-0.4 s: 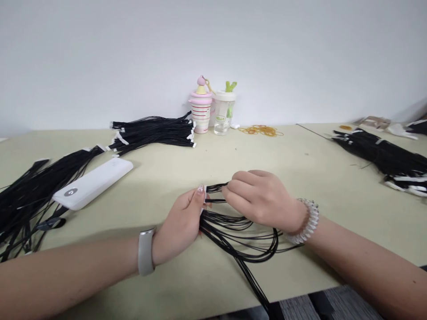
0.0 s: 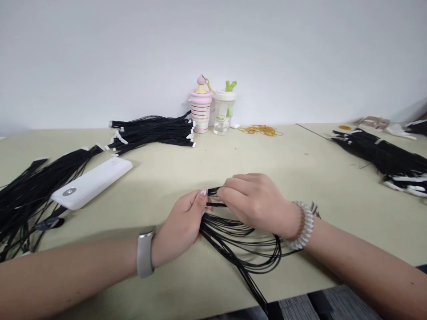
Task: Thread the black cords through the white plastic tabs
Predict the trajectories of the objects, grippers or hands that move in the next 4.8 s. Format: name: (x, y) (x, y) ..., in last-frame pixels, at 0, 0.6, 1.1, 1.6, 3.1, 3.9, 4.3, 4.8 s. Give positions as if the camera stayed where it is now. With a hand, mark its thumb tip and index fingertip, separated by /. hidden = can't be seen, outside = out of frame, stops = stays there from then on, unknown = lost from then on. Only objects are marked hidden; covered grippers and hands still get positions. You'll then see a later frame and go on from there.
black cord bundle with white plastic tabs: (230, 226) (229, 225) (230, 225) (230, 226) (231, 218) stops
right hand: (225, 197)/(227, 202) (224, 198)/(227, 200) (226, 198)/(225, 202) (226, 197)/(226, 202) (214, 217)/(227, 231) (215, 218)/(216, 233) (223, 220)/(226, 232) (303, 129)/(296, 121)

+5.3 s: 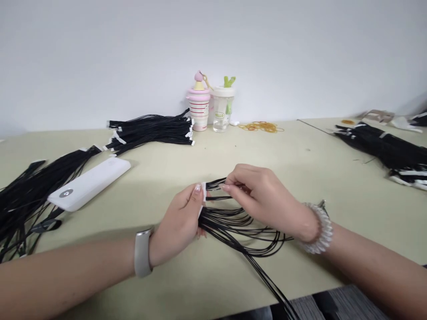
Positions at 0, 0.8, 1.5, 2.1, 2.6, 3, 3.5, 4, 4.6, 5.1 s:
black cord bundle with white plastic tabs: (230, 219) (230, 221) (229, 220) (230, 220) (225, 207) (228, 214) (229, 215) (230, 214) (231, 216) (229, 219)
left hand: (206, 187)/(209, 208) (210, 188)/(209, 210) (207, 187)/(207, 209) (208, 187)/(207, 210) (197, 181)/(201, 198) (202, 189)/(205, 208) (204, 190)/(206, 209) (204, 185)/(211, 202) (207, 186)/(212, 205) (204, 189)/(209, 205)
right hand: (228, 188)/(232, 195) (220, 190)/(221, 196) (228, 191)/(225, 196) (221, 191)/(225, 192) (256, 207)/(291, 209) (229, 214)/(244, 229) (226, 216)/(233, 231) (273, 151)/(275, 159) (289, 134)/(270, 116) (230, 191)/(230, 197)

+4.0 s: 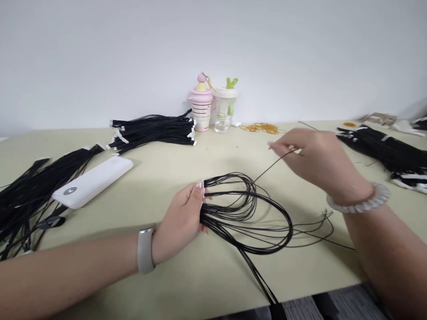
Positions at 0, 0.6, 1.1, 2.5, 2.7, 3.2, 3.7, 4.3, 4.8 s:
black cord bundle with white plastic tabs: (232, 213) (234, 215) (231, 219) (232, 223) (230, 215) (228, 210) (233, 215) stops
left hand: (207, 185)/(213, 201) (210, 186)/(214, 204) (207, 189)/(211, 205) (212, 188)/(209, 210) (206, 184)/(208, 204) (205, 183)/(206, 200) (209, 186)/(211, 205) stops
right hand: (275, 152)/(277, 160) (291, 136)/(272, 118) (232, 191)/(233, 197) (227, 196)/(229, 200) (233, 192)/(244, 175) (234, 212)/(246, 231) (218, 218)/(220, 227) (300, 128)/(293, 122) (237, 188)/(241, 194)

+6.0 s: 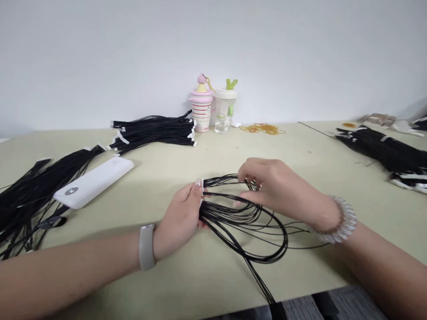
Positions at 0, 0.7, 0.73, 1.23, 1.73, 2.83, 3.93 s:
right hand: (238, 194)/(248, 185) (229, 212)/(242, 232) (227, 212)/(239, 232) (248, 193)/(254, 204) (289, 143)/(283, 144) (235, 188)/(235, 194) (222, 197)/(226, 197)

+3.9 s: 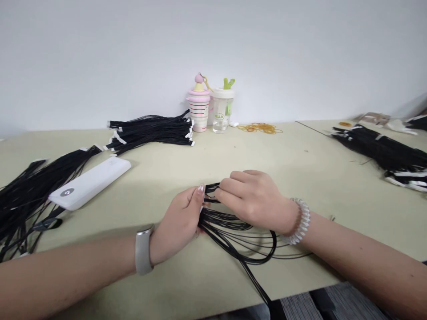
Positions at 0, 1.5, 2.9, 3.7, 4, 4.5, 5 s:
black cord bundle with white plastic tabs: (230, 222) (229, 227) (230, 215) (231, 211) (232, 214) (230, 220) (229, 221)
right hand: (219, 197)/(224, 198) (218, 198)/(219, 202) (213, 218)/(220, 228) (279, 155)/(273, 155) (305, 121)/(310, 88) (223, 191)/(228, 199) (218, 194)/(222, 202)

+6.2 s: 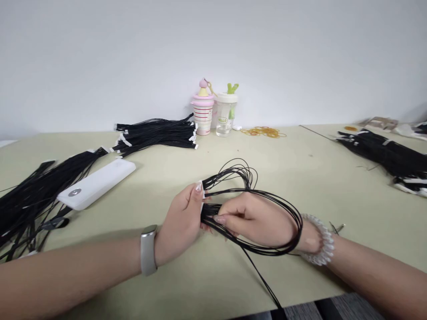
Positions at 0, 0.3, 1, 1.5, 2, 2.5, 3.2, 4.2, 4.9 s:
black cord bundle with white plastic tabs: (231, 212) (232, 211) (234, 218) (232, 224) (233, 226) (232, 215) (229, 216) (234, 218) (233, 222)
left hand: (205, 185)/(206, 206) (207, 185)/(207, 206) (209, 187)/(209, 208) (210, 191)/(208, 213) (211, 193)/(210, 212) (207, 188)/(207, 206) stops
right hand: (221, 218)/(235, 237) (223, 218)/(227, 229) (250, 174)/(240, 162) (227, 199)/(230, 206) (228, 197)/(233, 206) (245, 196)/(269, 186) (215, 221)/(215, 227) (285, 138)/(281, 118) (227, 191)/(229, 198)

